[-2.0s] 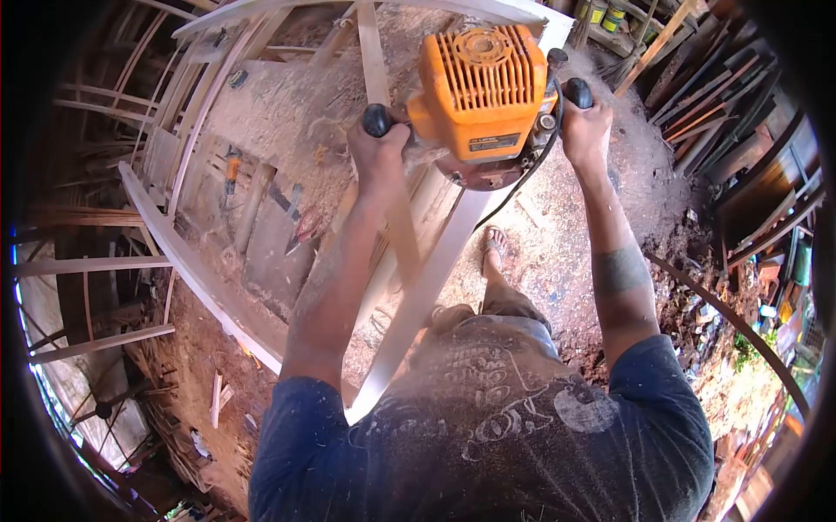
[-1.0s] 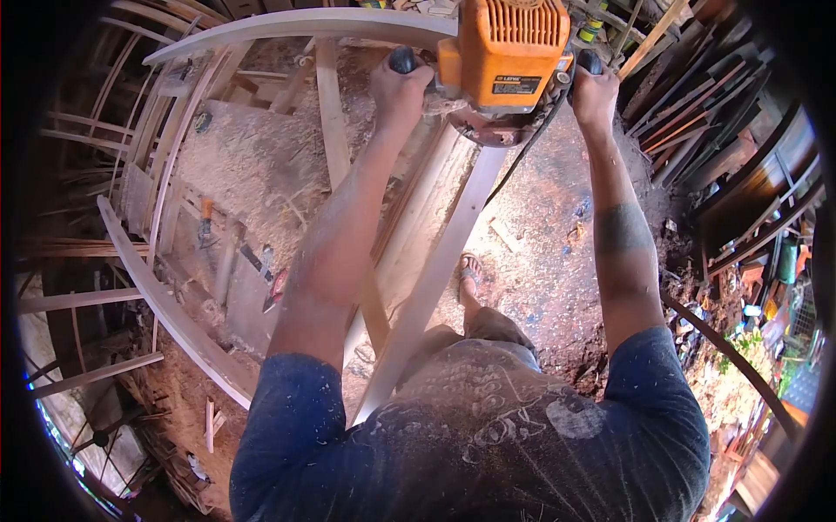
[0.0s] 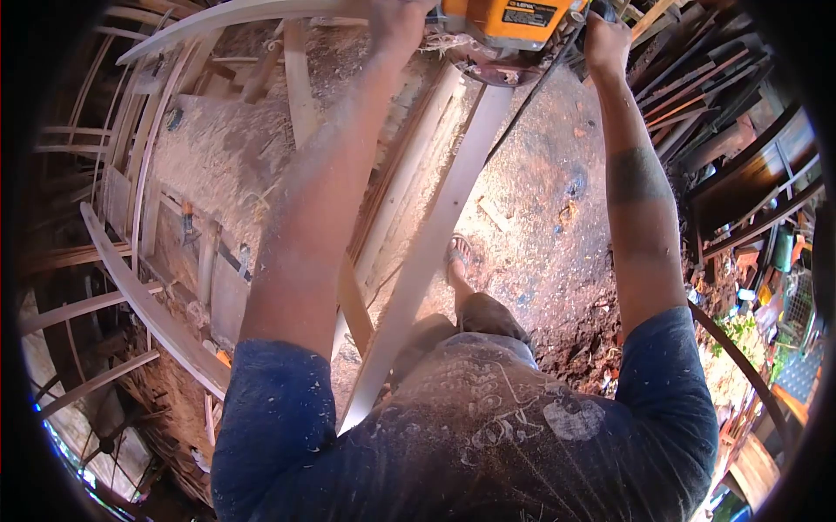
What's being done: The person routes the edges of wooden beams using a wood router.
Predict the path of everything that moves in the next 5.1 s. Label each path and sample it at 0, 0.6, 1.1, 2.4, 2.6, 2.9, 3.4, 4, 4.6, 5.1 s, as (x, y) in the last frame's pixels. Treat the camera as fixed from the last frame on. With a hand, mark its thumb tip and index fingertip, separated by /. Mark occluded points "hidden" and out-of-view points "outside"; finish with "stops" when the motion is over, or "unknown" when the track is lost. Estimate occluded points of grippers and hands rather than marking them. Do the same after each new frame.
orange wood router: (509, 23) (511, 22) (509, 21) (520, 1) outside outside outside outside (517, 1) (509, 13)
left hand: outside outside outside outside outside outside outside outside outside (419, 1)/(420, 8)
right hand: (589, 13)/(583, 11) (593, 8)/(586, 8) (593, 9)/(588, 2) (594, 12)/(593, 22) (597, 15)/(596, 22) (597, 20)/(595, 24) (595, 13)/(594, 17) (596, 13)/(596, 17) (595, 26)/(595, 30) (596, 41)/(593, 47)

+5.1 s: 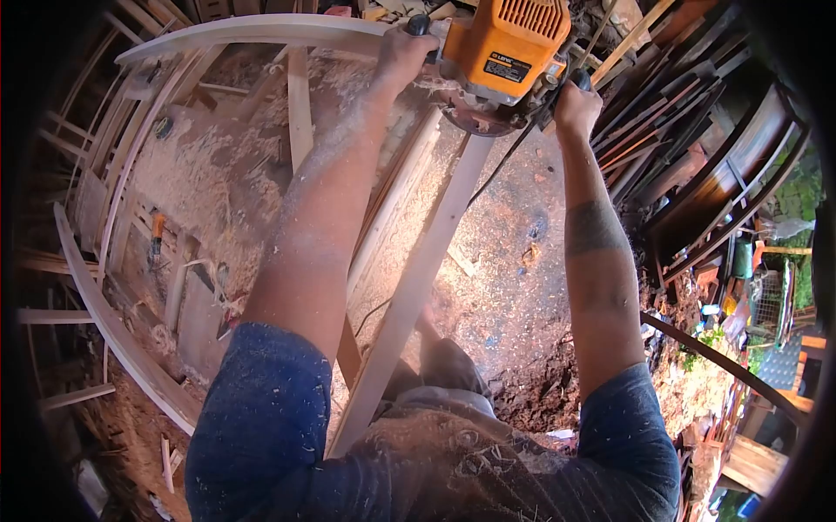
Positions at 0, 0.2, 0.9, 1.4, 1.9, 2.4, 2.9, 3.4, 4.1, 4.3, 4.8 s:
orange wood router: (503, 56) (499, 60) (487, 88) (474, 112) (454, 157) (431, 223) (490, 98) (502, 68) (477, 119) (467, 135) (450, 180)
left hand: (433, 39)/(431, 45) (428, 47)/(423, 53) (403, 79)/(398, 88) (382, 115)/(380, 114) (352, 163)/(352, 167) (325, 227)/(324, 219) (393, 93)/(387, 97) (418, 58)/(410, 71) (380, 117)/(377, 122) (365, 144)/(361, 151) (342, 196)/(340, 187)
right hand: (570, 80)/(567, 86) (565, 87)/(566, 87) (559, 119)/(556, 120) (551, 144)/(551, 142) (546, 185)/(539, 186) (524, 233)/(515, 234) (559, 114)/(549, 115) (563, 87)/(557, 88) (553, 135)/(544, 134) (547, 151)/(540, 150) (541, 186)/(526, 190)

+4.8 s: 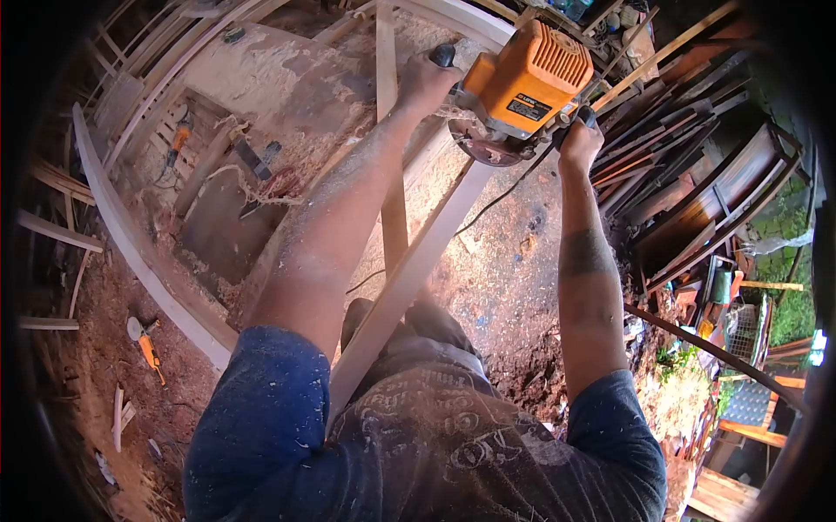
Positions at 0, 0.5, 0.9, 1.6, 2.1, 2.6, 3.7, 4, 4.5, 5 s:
orange wood router: (525, 89) (509, 116) (491, 136) (444, 213) (399, 281) (359, 347) (312, 416) (306, 425) (298, 429) (347, 336)
left hand: (457, 71)/(448, 73) (433, 97)/(421, 96) (411, 122)/(400, 124) (341, 204)/(336, 197) (296, 269)/(294, 258) (269, 326)/(265, 318) (241, 388)/(237, 383) (236, 397)/(231, 393) (238, 409)/(228, 398) (269, 328)/(262, 320)
right hand: (578, 112)/(567, 117) (566, 141)/(558, 137) (556, 160)/(545, 155) (524, 231)/(515, 221) (485, 296)/(476, 280) (439, 366)/(435, 340) (382, 431)/(391, 426) (375, 437)/(385, 430) (373, 436)/(378, 432) (435, 334)/(438, 324)

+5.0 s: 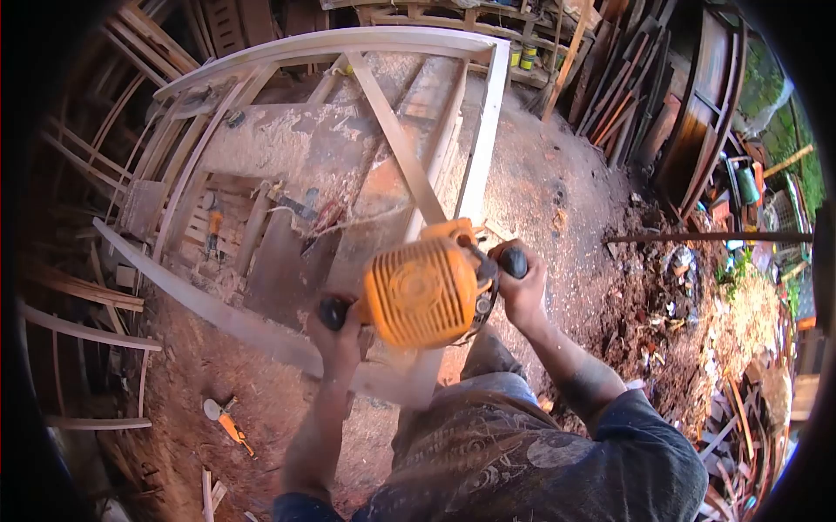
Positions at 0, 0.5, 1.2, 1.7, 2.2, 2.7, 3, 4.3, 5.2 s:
orange wood router: (423, 288) (483, 66) (492, 30) (497, 24) (498, 23) (498, 24) (496, 29) (488, 68) (474, 129)
left hand: (356, 304)/(348, 300) (435, 75)/(433, 75) (454, 32)/(448, 33) (464, 22)/(457, 22) (465, 21)/(461, 25) (463, 22)/(459, 28) (460, 26)/(456, 32) (437, 78)/(432, 83) (408, 154)/(400, 160)
right hand: (493, 266)/(492, 257) (521, 65)/(518, 68) (523, 27)/(520, 29) (525, 20)/(522, 23) (525, 19)/(522, 24) (527, 22)/(527, 29) (526, 26)/(528, 33) (530, 68)/(525, 71) (520, 113)/(513, 115)

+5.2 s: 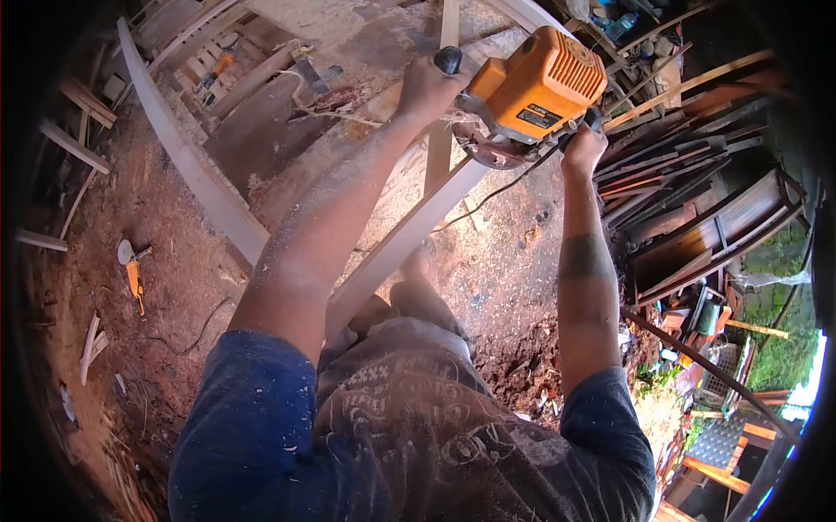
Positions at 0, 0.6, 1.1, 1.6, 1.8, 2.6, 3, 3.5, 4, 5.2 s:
orange wood router: (536, 95) (491, 134) (443, 184) (388, 235) (370, 251) (325, 281) (314, 296) (324, 301) (318, 294) (339, 327)
left hand: (464, 74)/(452, 76) (394, 125)/(386, 124) (335, 180)/(328, 175) (280, 244)/(278, 240) (266, 264)/(264, 261) (245, 316)/(240, 309) (255, 351)/(256, 348) (254, 358)/(255, 358) (240, 350)/(238, 355) (245, 347)/(251, 347)
right hand: (581, 113)/(573, 111) (550, 150)/(543, 142) (514, 182)/(507, 168) (463, 228)/(458, 211) (445, 245)/(440, 226) (398, 263)/(394, 263) (376, 224)/(378, 222) (353, 196)/(352, 201) (342, 186)/(345, 187) (385, 229)/(379, 232)

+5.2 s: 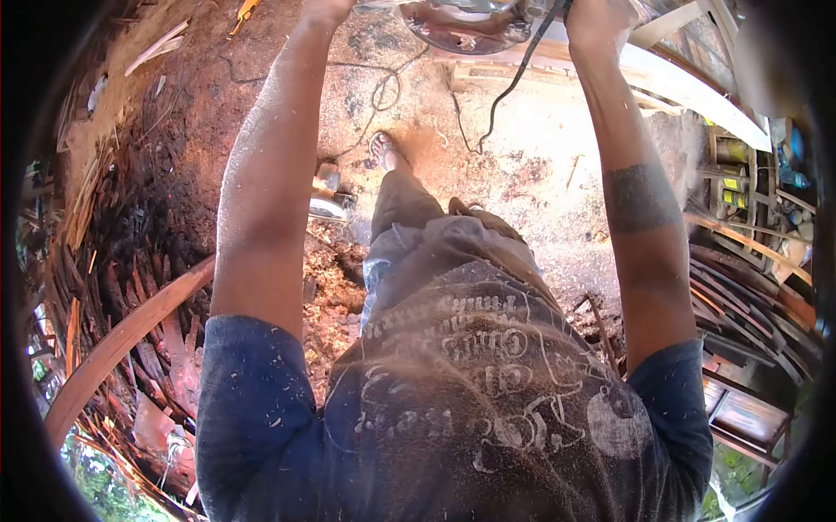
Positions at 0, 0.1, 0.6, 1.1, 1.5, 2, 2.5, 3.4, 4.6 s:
orange wood router: (465, 16) (469, 15) (476, 22) outside outside outside outside hidden hidden

